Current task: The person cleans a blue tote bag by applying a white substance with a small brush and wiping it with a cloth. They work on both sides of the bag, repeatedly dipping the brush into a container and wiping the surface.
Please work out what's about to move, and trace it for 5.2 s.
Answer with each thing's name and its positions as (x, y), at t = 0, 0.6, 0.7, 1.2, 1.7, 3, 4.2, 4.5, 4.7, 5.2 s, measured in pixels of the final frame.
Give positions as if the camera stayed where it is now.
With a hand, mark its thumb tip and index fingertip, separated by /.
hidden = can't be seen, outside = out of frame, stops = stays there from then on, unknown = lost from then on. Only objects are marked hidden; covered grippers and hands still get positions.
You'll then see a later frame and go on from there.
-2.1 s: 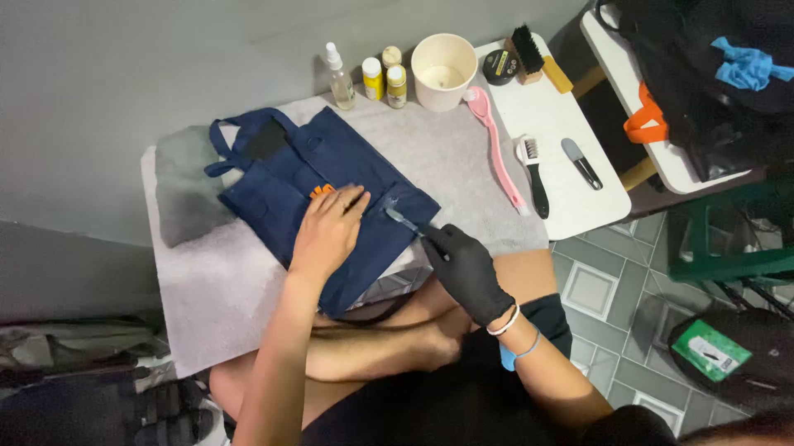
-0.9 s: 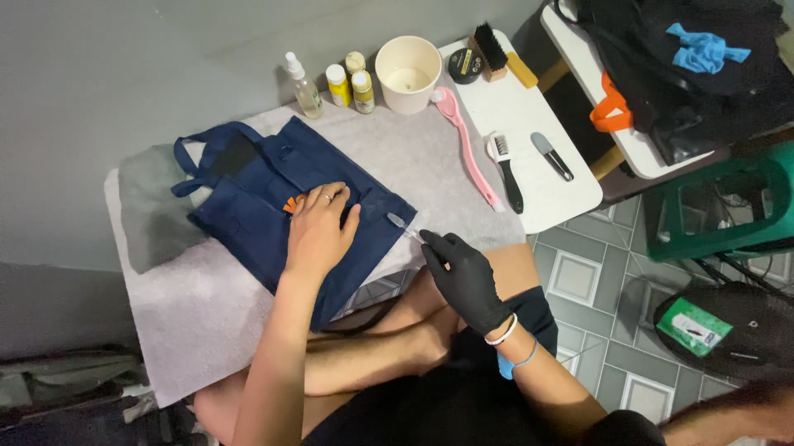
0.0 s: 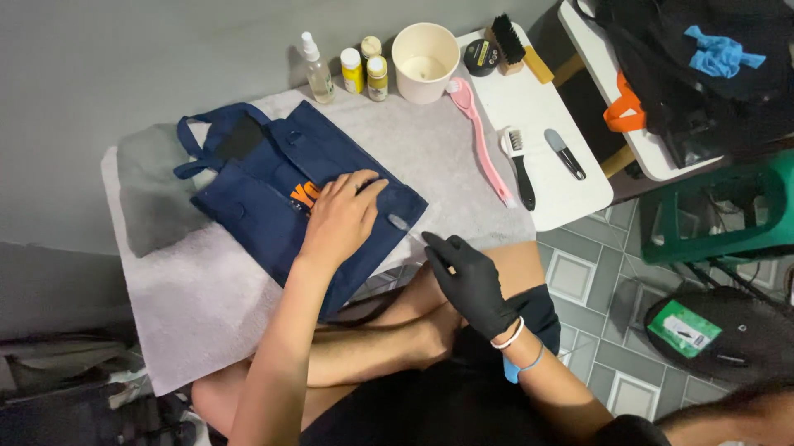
small clear toothbrush: (422, 240) (432, 236) (425, 244) (423, 219) (429, 221) (412, 248) (442, 226) (442, 220) (478, 155) (427, 68)
left hand: (371, 199)/(385, 185) (367, 196)/(381, 187) (364, 195)/(382, 187) (371, 197)/(381, 188) (380, 199)/(382, 185) (338, 226)/(341, 219) (358, 282)/(340, 246) (356, 287)/(339, 248) (356, 284)/(336, 251) (334, 304)/(314, 276)
right hand: (431, 249)/(425, 235) (445, 246)/(438, 234) (430, 255)/(426, 239) (430, 231)/(425, 217) (435, 229)/(432, 219) (418, 259)/(418, 246) (451, 238)/(444, 221) (450, 232)/(446, 213) (475, 160)/(472, 156) (453, 60)/(457, 77)

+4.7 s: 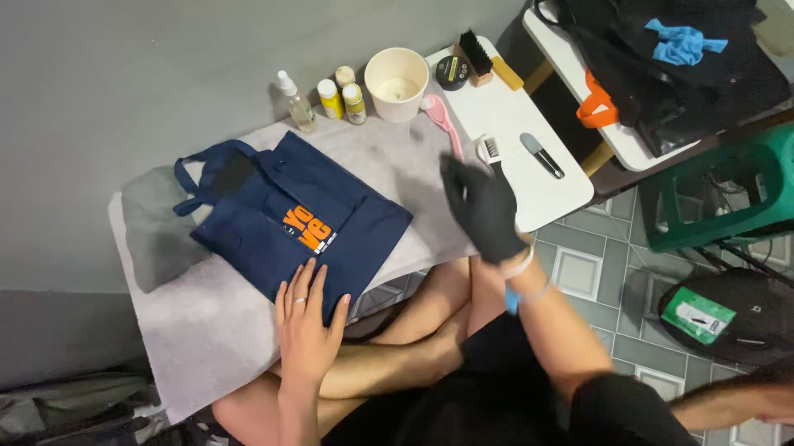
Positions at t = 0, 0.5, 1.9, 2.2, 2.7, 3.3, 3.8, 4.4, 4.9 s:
small clear toothbrush: (447, 164) (393, 88) (347, 284) (344, 274) (378, 243) (398, 236) (387, 256) (399, 265) (396, 280)
left hand: (345, 298)/(323, 268) (325, 319)/(304, 294) (323, 310)/(289, 291) (324, 312)/(271, 293) (323, 312)/(292, 294) (310, 318)/(292, 296) (328, 340)/(303, 343) (349, 305)/(364, 300) (349, 304)/(364, 298)
right hand: (443, 169)/(441, 165) (415, 78)/(422, 93) (356, 292)/(342, 282) (351, 289)/(342, 279) (384, 252)/(382, 244) (404, 243)/(402, 238) (394, 267)/(386, 252) (406, 269)/(400, 256) (404, 280)/(398, 271)

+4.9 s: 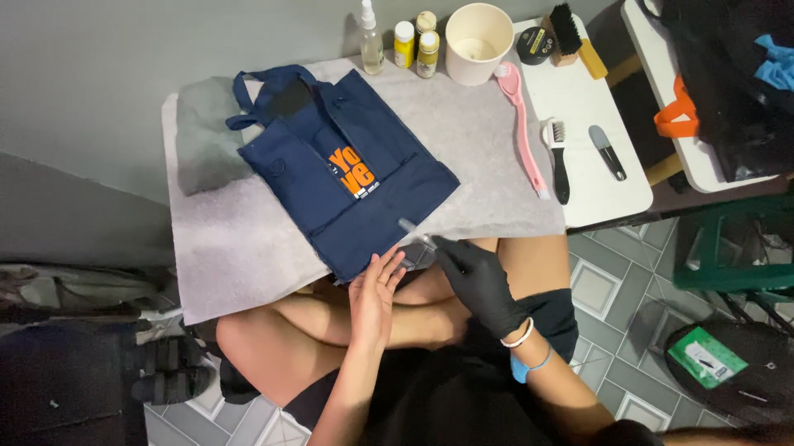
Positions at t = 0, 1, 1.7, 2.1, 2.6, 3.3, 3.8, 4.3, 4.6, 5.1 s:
navy blue tote bag: (346, 171) (346, 171) (347, 170) (350, 178) (358, 148) (364, 167) stops
small clear toothbrush: (431, 244) (423, 230) (448, 196) (491, 49) (483, 38) (474, 51) (503, 81) (448, 232) (425, 248) (443, 234)
left hand: (379, 257)/(394, 254) (344, 277)/(336, 271) (342, 266)/(339, 255) (452, 222)/(440, 202) (439, 159)/(432, 153) (425, 167)/(414, 154) (415, 166)/(425, 160) (413, 169)/(424, 160) (398, 180)/(406, 168) (400, 182)/(407, 171)
right hand: (440, 246)/(435, 236) (428, 249)/(422, 230) (455, 210)/(449, 205) (503, 38)/(502, 41) (492, 19)/(493, 24) (490, 15)/(495, 21) (512, 86)/(509, 96) (452, 244)/(451, 230) (433, 252)/(427, 240) (448, 240)/(443, 226)

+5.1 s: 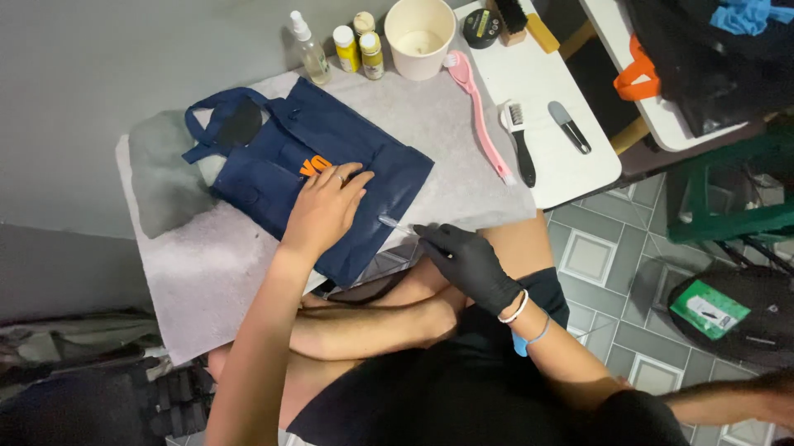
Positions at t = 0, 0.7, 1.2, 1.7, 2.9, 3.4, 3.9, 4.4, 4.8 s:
navy blue tote bag: (319, 177) (319, 177) (319, 178) (321, 180) (322, 182) (321, 182) (320, 176) (248, 149) (262, 178)
small clear toothbrush: (416, 234) (437, 199) (425, 213) (423, 225) (401, 192) (414, 190) (432, 151) (379, 55) outside
left hand: (363, 189)/(370, 177) (360, 191)/(370, 176) (357, 189)/(369, 175) (343, 193)/(350, 169) (342, 286)/(323, 274) (362, 288)/(337, 272) (336, 265)/(332, 258) (124, 177)/(117, 168) outside
right hand: (421, 239)/(414, 226) (439, 209)/(436, 198) (436, 220)/(427, 208) (437, 238)/(430, 221) (404, 198)/(407, 202) (425, 199)/(415, 186) (440, 185)/(441, 150) (378, 80)/(387, 81) outside/(421, 11)

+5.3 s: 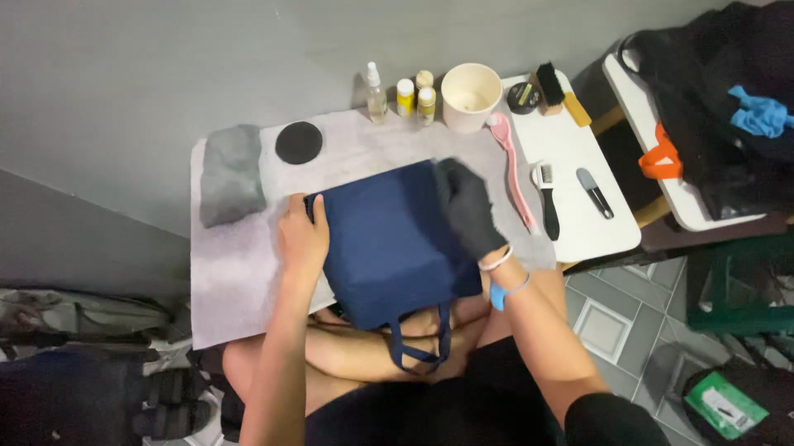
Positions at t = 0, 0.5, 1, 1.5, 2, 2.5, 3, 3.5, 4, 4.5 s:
small clear toothbrush: (440, 171) (412, 161) (411, 166) (480, 94) (486, 96) (418, 207) (390, 215) (342, 207) (346, 211) (347, 216)
left hand: (317, 198)/(309, 205) (372, 221)/(340, 193) (408, 235)/(387, 202) (421, 239)/(394, 203) (391, 228)/(386, 220) (336, 236)/(311, 221) (324, 232)/(314, 224) (313, 225)/(309, 215) stops
right hand: (438, 169)/(434, 169) (419, 168)/(415, 175) (417, 170)/(412, 164) (485, 90)/(490, 94) (494, 96)/(494, 116) (428, 210)/(427, 226) (397, 221)/(393, 209) (348, 208)/(337, 203) (350, 214)/(341, 210) (349, 220)/(342, 214)

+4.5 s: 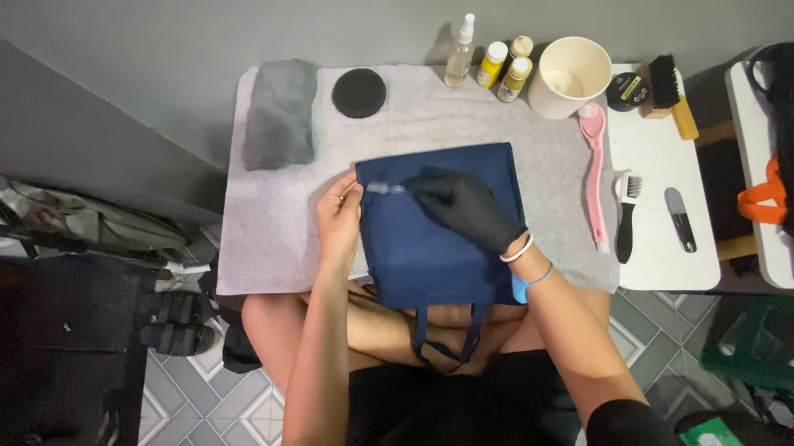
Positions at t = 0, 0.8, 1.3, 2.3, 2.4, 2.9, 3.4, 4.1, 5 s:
small clear toothbrush: (408, 190) (408, 184) (420, 184) (445, 172) (440, 187) (435, 167) (424, 172) (420, 171) (452, 200)
left hand: (359, 190)/(358, 176) (355, 188)/(361, 172) (359, 193)/(350, 163) (367, 195)/(367, 176) (368, 194)/(369, 173) (406, 208)/(365, 171) (411, 210)/(366, 172) stops
right hand: (410, 195)/(402, 186) (410, 188)/(399, 179) (431, 191)/(417, 184) (452, 183)/(441, 170) (448, 190)/(435, 185) (443, 173)/(432, 169) (432, 182)/(420, 176) (422, 183)/(415, 177) (458, 208)/(449, 201)

